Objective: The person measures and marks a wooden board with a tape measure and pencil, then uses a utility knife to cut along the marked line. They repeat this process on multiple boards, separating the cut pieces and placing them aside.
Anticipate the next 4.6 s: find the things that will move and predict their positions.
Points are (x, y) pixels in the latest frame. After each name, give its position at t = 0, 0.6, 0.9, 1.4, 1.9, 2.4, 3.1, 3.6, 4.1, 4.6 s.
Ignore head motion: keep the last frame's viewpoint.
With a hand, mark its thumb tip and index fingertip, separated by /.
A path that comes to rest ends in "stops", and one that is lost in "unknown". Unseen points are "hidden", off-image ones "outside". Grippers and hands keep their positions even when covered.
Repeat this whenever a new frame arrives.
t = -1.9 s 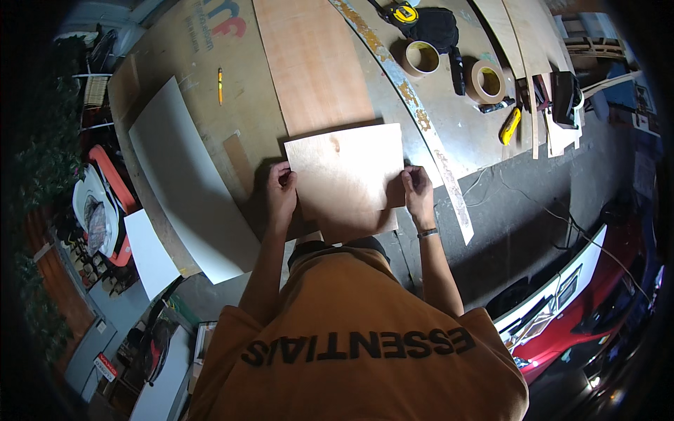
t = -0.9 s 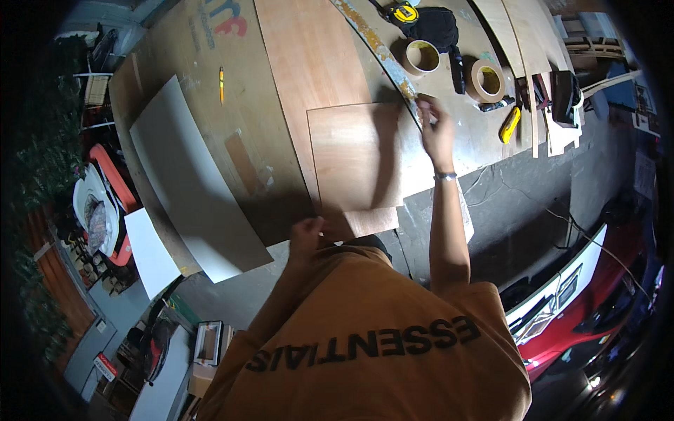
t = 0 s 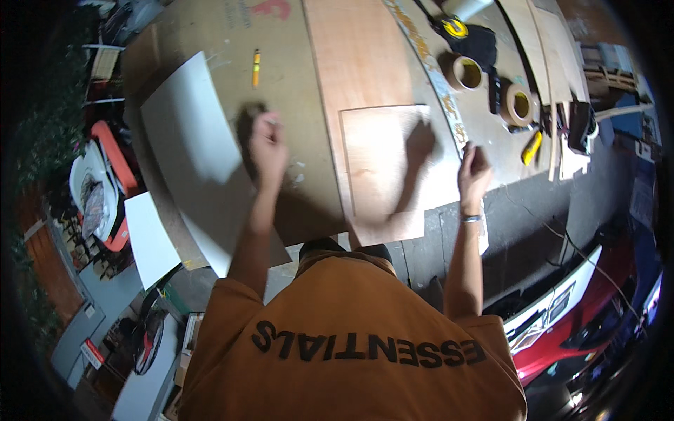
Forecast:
yellow and black tape measure: (454, 27) (466, 25) (401, 73) (237, 209) (231, 215) (252, 197) (262, 144) (268, 143) (270, 144) (276, 194)
yellow pencil: (256, 67) (256, 67) (256, 67) (269, 52) (283, 51) (358, 69) (465, 116) (451, 121) (451, 121) (428, 174)
left hand: (278, 122)/(277, 115) (333, 201)/(333, 190) (320, 178)/(295, 142) (250, 217)/(255, 193) (252, 224)/(246, 201) (284, 206)/(261, 185) (285, 140)/(247, 138) (289, 134)/(254, 134) (291, 134)/(255, 133) (297, 186)/(260, 186)
right hand: (469, 142)/(465, 151) (467, 29)/(470, 20) (434, 70)/(426, 58) (262, 64)/(286, 58) (282, 64)/(292, 57) (289, 181)/(285, 182) (439, 121)/(441, 119) (431, 115)/(434, 110) (434, 115)/(437, 110) (444, 185)/(437, 157)

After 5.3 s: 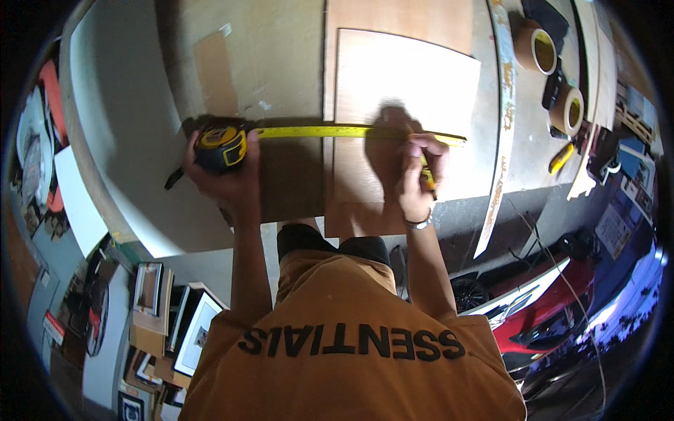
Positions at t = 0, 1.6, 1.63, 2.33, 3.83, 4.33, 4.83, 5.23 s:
small plywood panel: (400, 116) (400, 116) (400, 116) (400, 116) (400, 116) (400, 116) (400, 116) (390, 139)
yellow and black tape measure: (221, 147) (135, 168) (133, 169) (125, 149) (263, 66) (247, 69) (247, 71) (198, 93)
yellow pencil: (427, 172) (549, 206) (539, 212) (525, 171) (470, 199) (493, 198) (484, 179) (477, 166)
left hand: (252, 135)/(195, 135) (151, 143)/(129, 160) (150, 142)/(129, 160) (143, 125)/(121, 145) (296, 61)/(237, 46) (285, 61)/(224, 50) (287, 63)/(221, 53) (235, 87)/(183, 78)
right hand: (409, 147)/(411, 141) (562, 186)/(549, 170) (551, 191)/(538, 177) (493, 161)/(507, 146) (443, 181)/(459, 179) (491, 201)/(487, 177) (481, 182)/(488, 160) (447, 151)/(469, 152)

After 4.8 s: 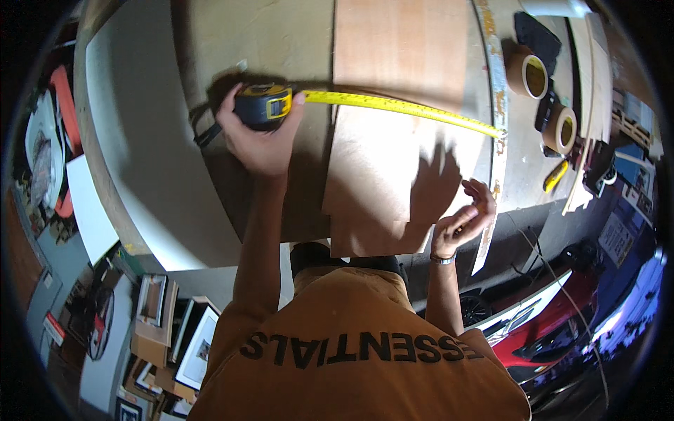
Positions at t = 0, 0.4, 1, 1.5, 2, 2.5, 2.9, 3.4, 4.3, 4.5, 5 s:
small plywood panel: (400, 162) (396, 168) (532, 185) (597, 127) (607, 108) stops
yellow and black tape measure: (263, 106) (219, 124) (239, 111) stops
yellow pencil: (478, 201) (472, 189) hidden hidden (563, 182) (575, 189) (581, 201) (615, 243) hidden hidden (597, 223)
long pale plywood board: (584, 74) (584, 74) (584, 74) (584, 74) (584, 74) (597, 56) (638, 122) hidden hidden hidden outside
thin wooden strip: (593, 136) (593, 136) (593, 136) (593, 136) (603, 111) (604, 128) (609, 134) (597, 132) stops
left hand: (299, 97)/(238, 85) (251, 118)/(202, 107) (230, 121)/(196, 100) (408, 146)/(410, 124) (575, 107)/(562, 90) (571, 59)/(560, 45) (605, 108)/(598, 103) (474, 252)/(471, 227) unknown
right hand: (474, 205)/(481, 184) (444, 176)/(465, 176) (527, 242)/(521, 234) (592, 158)/(590, 151) (551, 171)/(559, 174) (567, 177)/(569, 179) (580, 193)/(573, 188) (617, 231)/(619, 198) (641, 259)/(633, 197) (650, 255)/(653, 220) (609, 213)/(612, 182)

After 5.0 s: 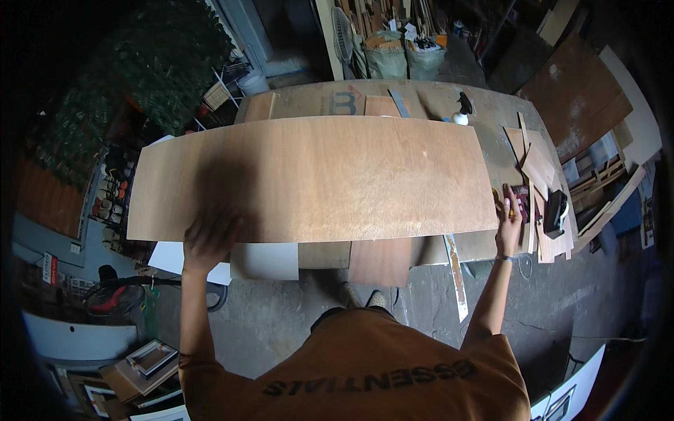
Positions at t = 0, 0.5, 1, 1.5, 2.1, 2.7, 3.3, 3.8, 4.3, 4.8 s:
yellow and black tape measure: (321, 194) (321, 194) (321, 194) (321, 194) (321, 194) (321, 194) (397, 222) (484, 271) (359, 245) (342, 255)
yellow pencil: (512, 214) (500, 232) (485, 251) (494, 259) (435, 232) (377, 206) (415, 237) (400, 244) (386, 250) (372, 252)
long pale plywood board: (314, 179) (308, 218) (325, 250) (312, 251) (291, 180) (130, 149) (279, 160) (330, 230) (343, 226) (343, 226)
left hand: (230, 230)/(235, 222) (234, 266)/(235, 263) (234, 284)/(234, 272) (255, 290)/(247, 272) (254, 244)/(238, 233) (93, 167)/(93, 165) (229, 214)/(234, 196) (317, 259)/(326, 248) (353, 251)/(355, 242) (357, 272)/(333, 255)
right hand: (508, 198)/(505, 186) (480, 209)/(467, 209) (475, 244)/(472, 232) (488, 251)/(485, 241) (478, 243)/(472, 239) (357, 208)/(364, 205) (390, 220)/(408, 222) (483, 270)/(491, 274) (359, 266)/(366, 240) (350, 268)/(351, 255)

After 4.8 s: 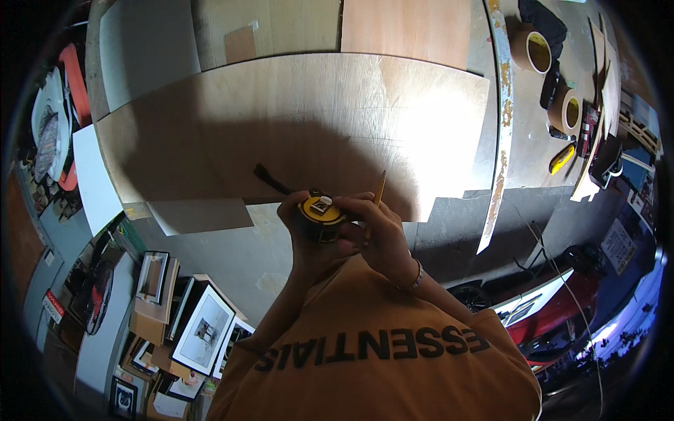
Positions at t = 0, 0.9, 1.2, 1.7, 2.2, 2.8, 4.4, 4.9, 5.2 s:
yellow and black tape measure: (320, 216) (189, 98) (185, 102) (185, 102) (189, 102) (187, 104) hidden hidden outside
yellow pencil: (380, 189) (533, 111) hidden hidden hidden hidden hidden hidden hidden
left hand: (355, 244)/(301, 194) (217, 86)/(173, 88) (211, 91)/(177, 92) (213, 90)/(171, 95) (218, 90)/(175, 94) (218, 89)/(175, 95) (469, 10)/outside (460, 5)/outside outside
right hand: (338, 226)/(338, 203) (502, 102)/(502, 88) (419, 240)/(373, 211) (191, 401)/(185, 405) (184, 410)/(180, 411) (229, 327)/(205, 320) unknown

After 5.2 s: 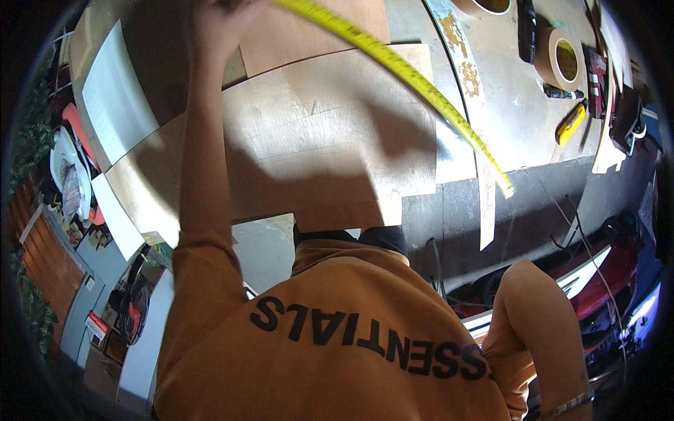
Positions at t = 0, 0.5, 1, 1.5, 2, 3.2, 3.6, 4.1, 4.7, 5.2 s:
yellow and black tape measure: (234, 3) (166, 143) (173, 146) (174, 145) (175, 146) (176, 146) (176, 141) (196, 191) stops
yellow pencil: hidden (634, 219) (338, 100) (306, 113) (295, 110) (304, 111) (360, 160) (337, 195) (325, 195) (324, 194)
left hand: outside (186, 126)/(153, 137) (191, 127)/(159, 142) (196, 125)/(157, 142) (198, 126)/(155, 143) (198, 128)/(157, 143) (196, 124)/(159, 138) (220, 178)/(179, 185) stops

